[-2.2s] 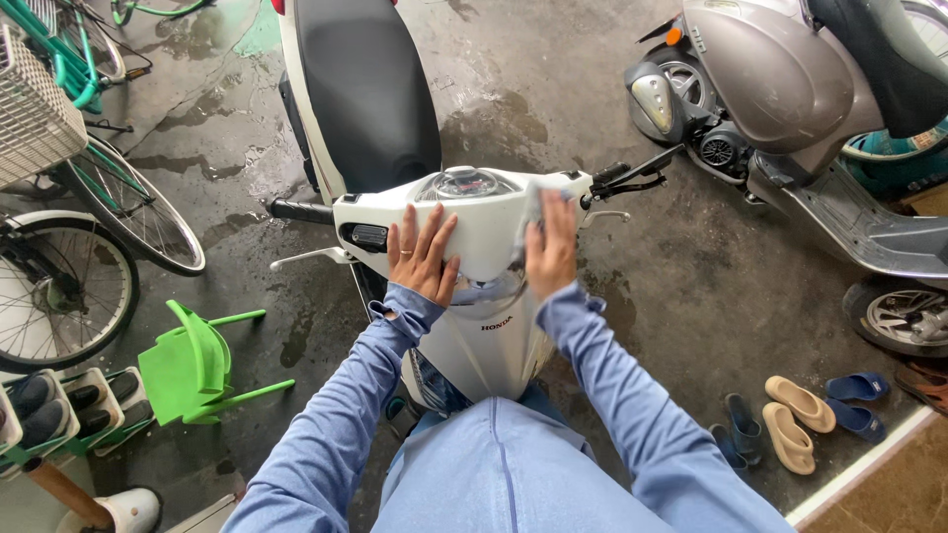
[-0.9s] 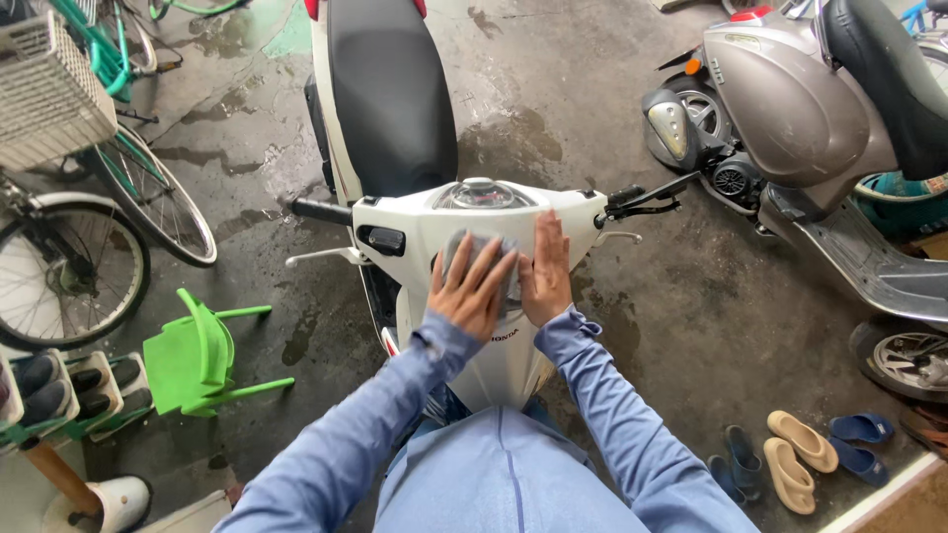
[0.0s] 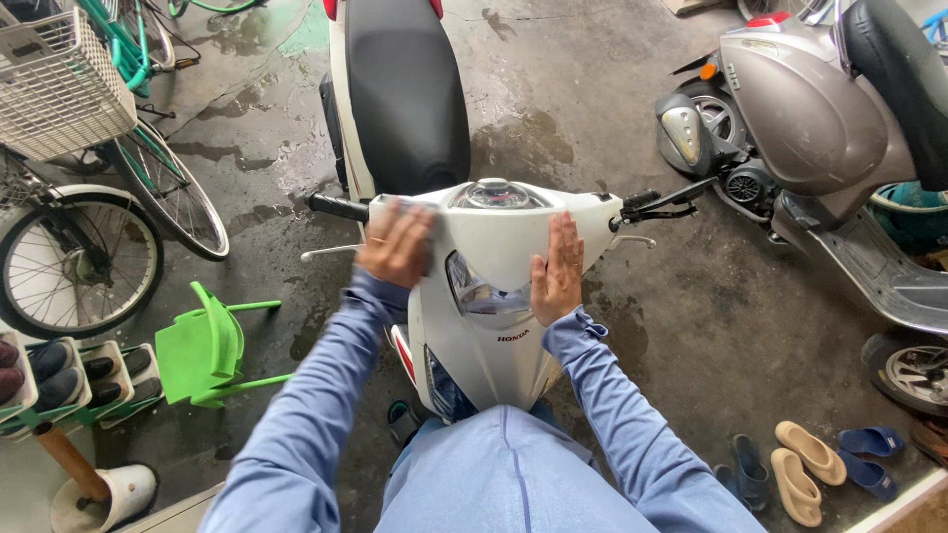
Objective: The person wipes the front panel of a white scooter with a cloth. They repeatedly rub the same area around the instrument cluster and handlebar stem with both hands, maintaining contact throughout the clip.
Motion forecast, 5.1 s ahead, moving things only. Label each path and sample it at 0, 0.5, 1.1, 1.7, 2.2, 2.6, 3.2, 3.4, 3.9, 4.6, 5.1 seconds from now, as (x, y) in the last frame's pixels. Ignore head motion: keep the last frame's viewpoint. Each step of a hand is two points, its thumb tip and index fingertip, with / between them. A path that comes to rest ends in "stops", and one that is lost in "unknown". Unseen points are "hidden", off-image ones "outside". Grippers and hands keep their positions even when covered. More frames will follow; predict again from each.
small grey cloth: (404, 230) (389, 219) (390, 219) (451, 206) (477, 212) (486, 249) (489, 292) (481, 219) (491, 247) (489, 226) (429, 228)
left hand: (425, 237)/(436, 214) (410, 223)/(413, 212) (410, 227)/(412, 213) (476, 216)/(464, 181) (506, 236)/(508, 192) (517, 265)/(521, 226) (514, 320)/(522, 290) (513, 237)/(513, 198) (519, 258)/(525, 222) (515, 250)/(527, 210) (452, 248)/(462, 220)

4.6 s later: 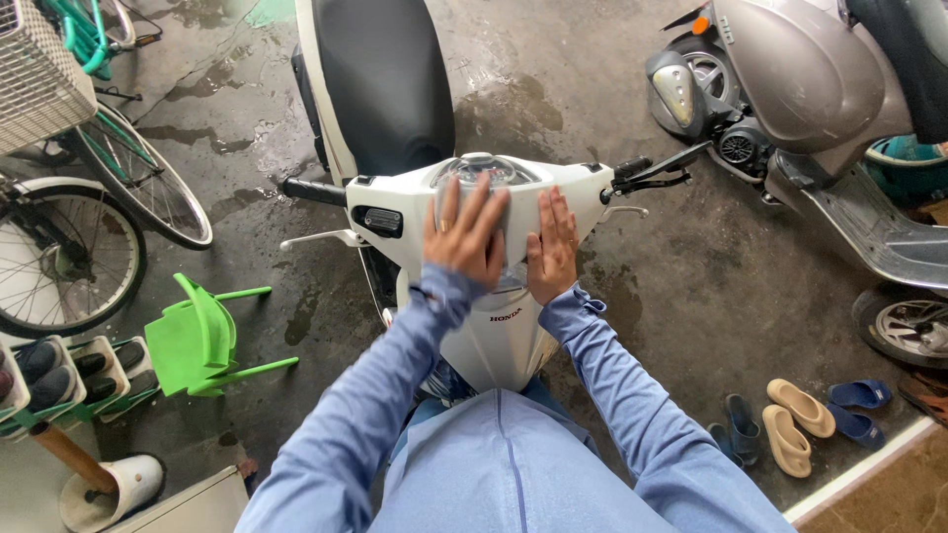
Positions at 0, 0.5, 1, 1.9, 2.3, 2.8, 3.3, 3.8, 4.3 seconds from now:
small grey cloth: (471, 206) (408, 211) (355, 196) (364, 200) (403, 218) (427, 189) (478, 240) (482, 247) (483, 283)
left hand: (500, 230)/(510, 187) (434, 231)/(443, 200) (375, 202)/(381, 185) (383, 207)/(388, 192) (432, 230)/(428, 204) (454, 196)/(450, 161) (508, 263)/(514, 223) (513, 270)/(520, 230) (510, 305)/(522, 279)

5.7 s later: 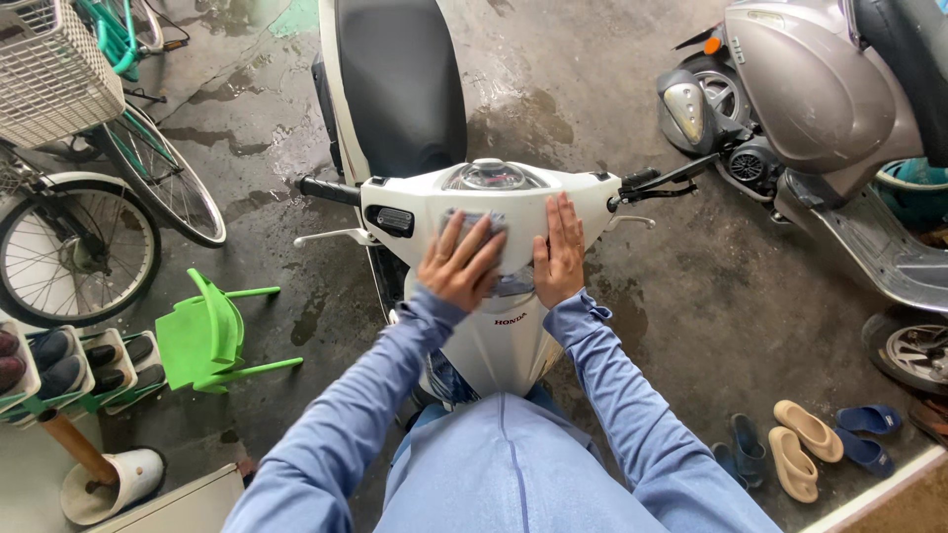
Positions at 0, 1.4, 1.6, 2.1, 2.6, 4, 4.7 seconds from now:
small grey cloth: (471, 238) (466, 221) (471, 222) (487, 275) (491, 225) (392, 206) (513, 210)
left hand: (502, 266)/(507, 234) (495, 239)/(502, 207) (502, 240)/(508, 205) (513, 300)/(523, 273) (520, 247)/(531, 212) (419, 211)/(420, 192) (537, 218)/(526, 170)

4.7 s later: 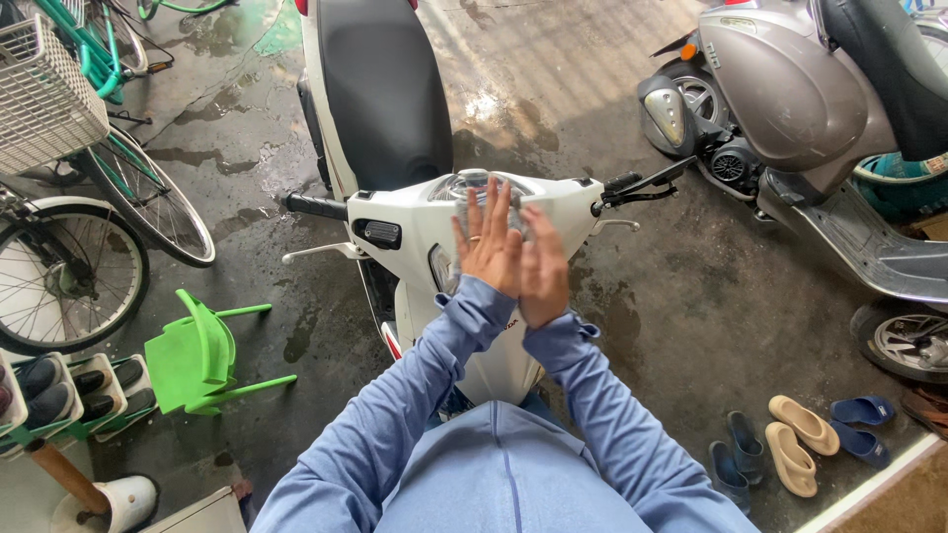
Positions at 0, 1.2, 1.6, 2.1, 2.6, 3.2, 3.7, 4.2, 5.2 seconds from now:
small grey cloth: (496, 219) (516, 236) (538, 221) (553, 240) (566, 242) (531, 225) (514, 231) (507, 269) (509, 316)
left hand: (520, 226)/(507, 179) (469, 262)/(468, 219) stops
right hand: (527, 243)/(521, 210) (495, 270)/(501, 229) (510, 241)/(525, 196) (531, 259)/(551, 221) (557, 248)/(582, 219) (507, 246)/(513, 208) (485, 253)/(484, 214) (485, 301)/(488, 267) (483, 342)/(485, 316)

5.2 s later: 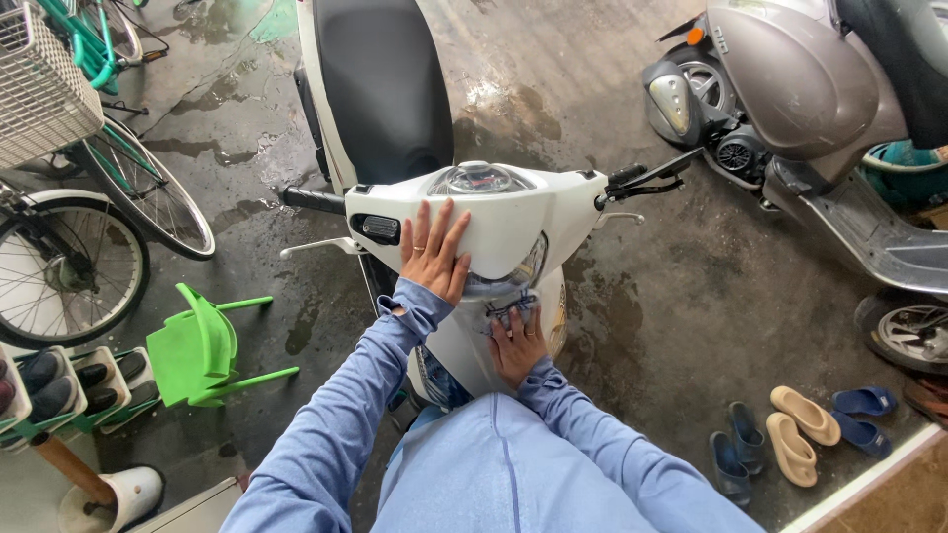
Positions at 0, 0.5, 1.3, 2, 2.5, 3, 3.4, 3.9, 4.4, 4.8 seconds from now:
small grey cloth: (511, 312) (517, 308) (516, 212) (545, 207) (554, 233) (575, 227) (555, 208) (519, 213) (518, 203) (522, 201)
right hand: (485, 339)/(487, 313) (487, 333)/(497, 306) (488, 238)/(494, 197) (527, 222)/(539, 180) (531, 252)/(552, 213) (565, 229)/(590, 203) (528, 222)/(541, 183) (489, 241)/(487, 199) (495, 236)/(499, 194) (500, 227)/(506, 186)

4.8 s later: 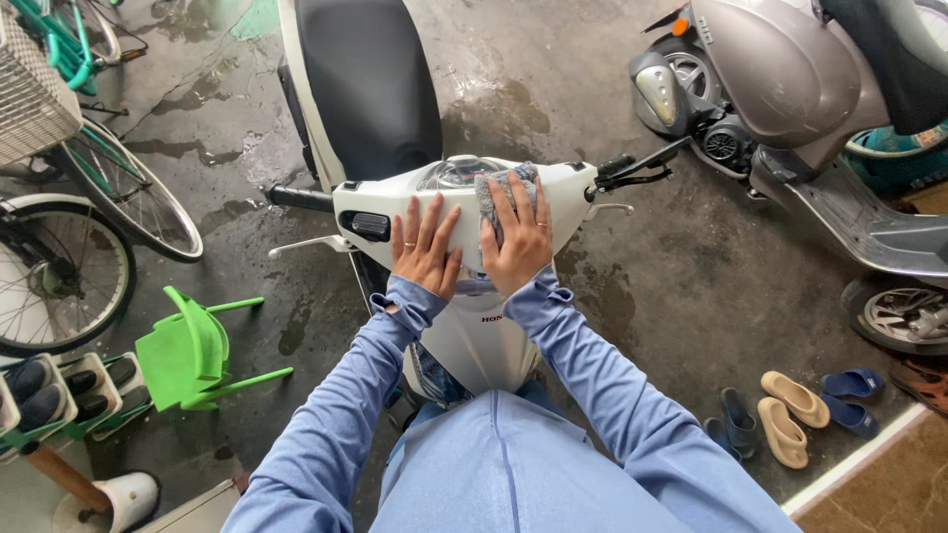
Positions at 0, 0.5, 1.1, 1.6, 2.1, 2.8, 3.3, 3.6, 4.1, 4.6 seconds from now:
small grey cloth: (507, 194) (509, 215) (500, 194) (511, 208) (530, 215) (563, 211) (519, 233) (501, 227) (507, 185) (496, 227)
right hand: (486, 221)/(490, 180) (484, 244)/(487, 203) (479, 218)/(483, 177) (482, 237)/(490, 196) (506, 236)/(517, 192) (548, 216)/(570, 185) (495, 260)/(501, 218) (475, 259)/(474, 219) (486, 209)/(490, 169) (472, 260)/(471, 219)

